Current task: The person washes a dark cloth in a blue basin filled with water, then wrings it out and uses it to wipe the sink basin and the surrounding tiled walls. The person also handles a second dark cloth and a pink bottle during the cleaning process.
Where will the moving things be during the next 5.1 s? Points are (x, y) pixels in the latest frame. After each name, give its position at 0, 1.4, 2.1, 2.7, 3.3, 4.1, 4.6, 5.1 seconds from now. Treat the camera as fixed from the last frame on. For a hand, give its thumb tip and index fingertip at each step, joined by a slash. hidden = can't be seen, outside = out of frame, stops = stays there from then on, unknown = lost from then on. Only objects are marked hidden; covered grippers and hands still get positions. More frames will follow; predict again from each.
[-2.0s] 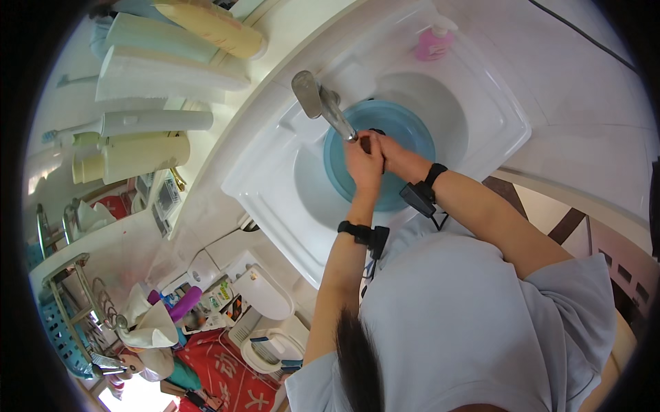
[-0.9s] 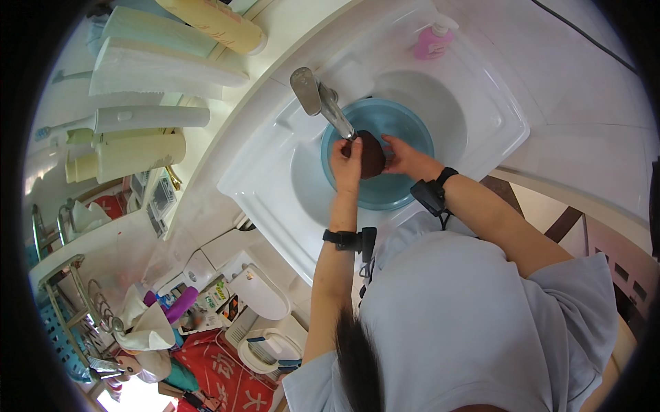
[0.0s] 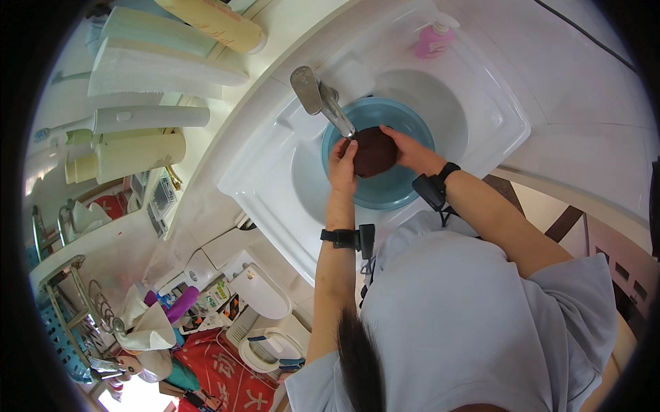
left hand: (353, 141)/(353, 138) (358, 156)/(345, 152) (356, 159)/(346, 151) (354, 156)/(345, 153) (367, 159)/(352, 144) (363, 148)/(350, 142) (369, 154)/(366, 143) (354, 131)/(350, 133)
right hand: (381, 126)/(370, 133) (379, 136)/(380, 127) (386, 133)/(385, 121) (382, 116)/(378, 107) (395, 140)/(402, 136) (390, 129)/(382, 135) (387, 131)/(388, 137) (365, 124)/(357, 131)

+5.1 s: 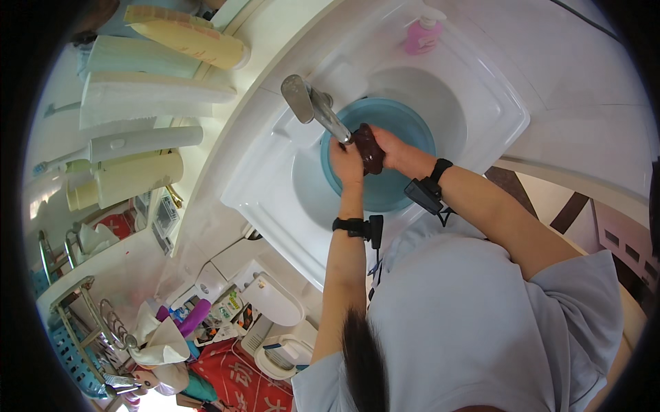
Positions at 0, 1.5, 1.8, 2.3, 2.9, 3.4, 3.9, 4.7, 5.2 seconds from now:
left hand: (352, 135)/(349, 137) (394, 143)/(374, 138) (343, 137)/(345, 138) (377, 130)/(365, 131) (352, 142)/(352, 141) (370, 128)/(364, 134) (348, 145)/(346, 149) (352, 133)/(346, 131) (387, 135)/(376, 137)
right hand: (362, 127)/(355, 135) (371, 127)/(361, 135) (366, 134)/(359, 144) (364, 135)/(357, 140) (378, 123)/(370, 130) (366, 129)/(358, 135) (375, 133)/(370, 136) (369, 126)/(361, 133) (371, 130)/(368, 135)

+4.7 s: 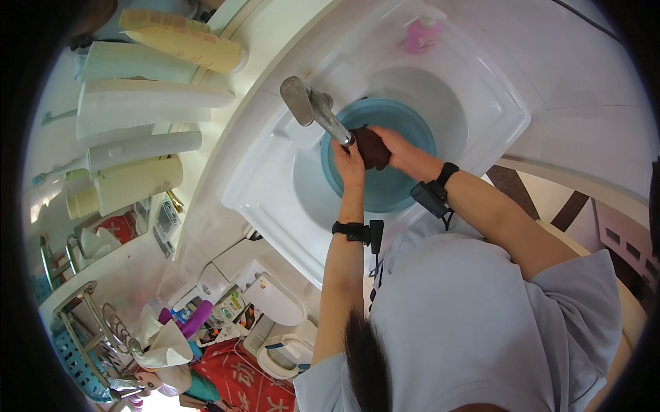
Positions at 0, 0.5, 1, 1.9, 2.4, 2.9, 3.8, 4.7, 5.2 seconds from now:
dark brown cloth: (371, 147) (379, 142) (372, 145) (381, 144) (376, 140) (369, 134) (374, 139) (368, 152) (374, 157)
left hand: (352, 134)/(346, 132) (388, 135)/(377, 138) (351, 139)/(355, 138) (394, 140)/(381, 130) (374, 144)/(357, 136) (385, 141)/(377, 134) (368, 153)/(364, 148) (347, 143)/(352, 141) (359, 135)/(356, 139)
right hand: (370, 126)/(361, 133) (372, 130)/(368, 135) (378, 119)/(367, 130) (371, 128)/(360, 136) (375, 123)/(368, 127) (375, 128)/(369, 131) (383, 127)/(370, 113) (366, 121)/(360, 133) (361, 134)/(356, 143)

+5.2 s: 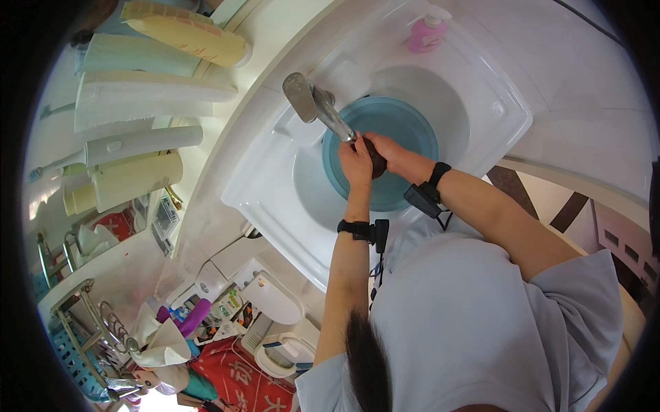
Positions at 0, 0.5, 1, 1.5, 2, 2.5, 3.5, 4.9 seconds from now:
dark brown cloth: (374, 157) (375, 152) (370, 152) (370, 150) (376, 158) (265, 196) stops
blue plastic basin: (381, 153) (381, 153) (381, 153) (381, 153) (381, 153) (381, 153) (412, 118) (491, 87)
left hand: (360, 134)/(357, 137) (366, 141)/(356, 137) (351, 134)/(351, 136) (361, 135)/(351, 130) (355, 136)/(358, 136) (250, 201)/(238, 206) (369, 160)/(358, 149) (388, 174)/(368, 162)
right hand: (362, 133)/(357, 142) (368, 123)/(359, 141) (366, 126)/(362, 139) (363, 127)/(352, 136) (363, 133)/(359, 145) (394, 124)/(390, 128) (469, 119)/(469, 114) (533, 126)/(538, 122)

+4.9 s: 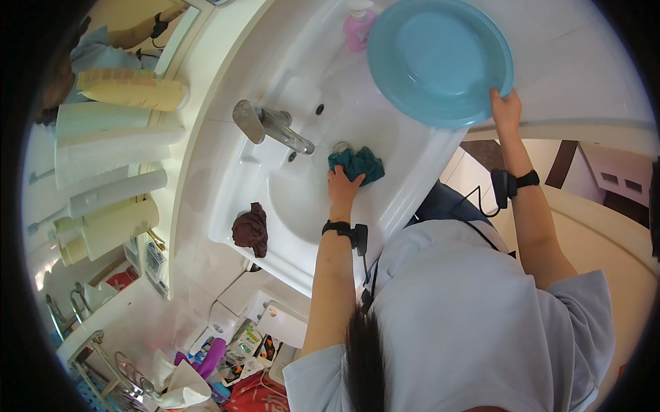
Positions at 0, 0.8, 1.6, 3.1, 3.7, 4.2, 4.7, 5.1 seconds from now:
blue plastic basin: (440, 62) (385, 102) (383, 119) (252, 248) stops
dark teal cloth: (358, 164) (359, 165) (332, 170) (332, 170) (343, 166) (368, 153) (338, 164) (341, 157)
left hand: (363, 177)/(342, 169) (364, 175)/(341, 163) (362, 167)/(350, 165) (259, 291)/(267, 284) (305, 244)/(299, 239) (368, 151)/(357, 150) (318, 169)/(310, 173) (352, 154)/(326, 149)
right hand: (492, 87)/(497, 81) (478, 83)/(481, 75) (427, 101)/(430, 83) (302, 222)/(296, 213) (341, 171)/(338, 162) (368, 142)/(370, 142) (350, 143)/(349, 149) (368, 156)/(367, 149)

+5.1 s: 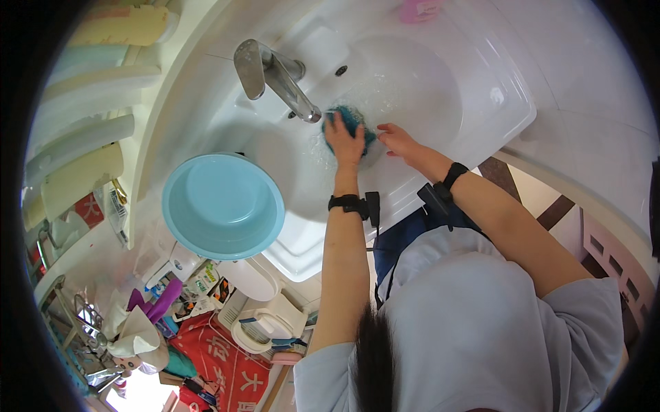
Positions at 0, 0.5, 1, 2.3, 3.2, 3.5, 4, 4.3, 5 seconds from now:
dark teal cloth: (348, 129) (333, 116) (361, 152) (372, 145) (346, 128) (343, 128) (348, 140) (343, 128) (344, 145)
left hand: (360, 127)/(334, 113) (305, 125)/(298, 121) (355, 165)/(351, 159) (345, 148)/(342, 147) (314, 136)/(318, 136) (313, 138)/(315, 146) (330, 139)/(320, 143) (361, 135)/(349, 131) (335, 140)/(334, 139)
right hand: (377, 135)/(378, 127) (389, 136)/(384, 133) (377, 146)/(371, 136) (383, 130)/(380, 121) (392, 98)/(387, 94) (389, 104)/(385, 102) (384, 110)/(385, 113) (354, 112)/(352, 119) (375, 111)/(371, 100)

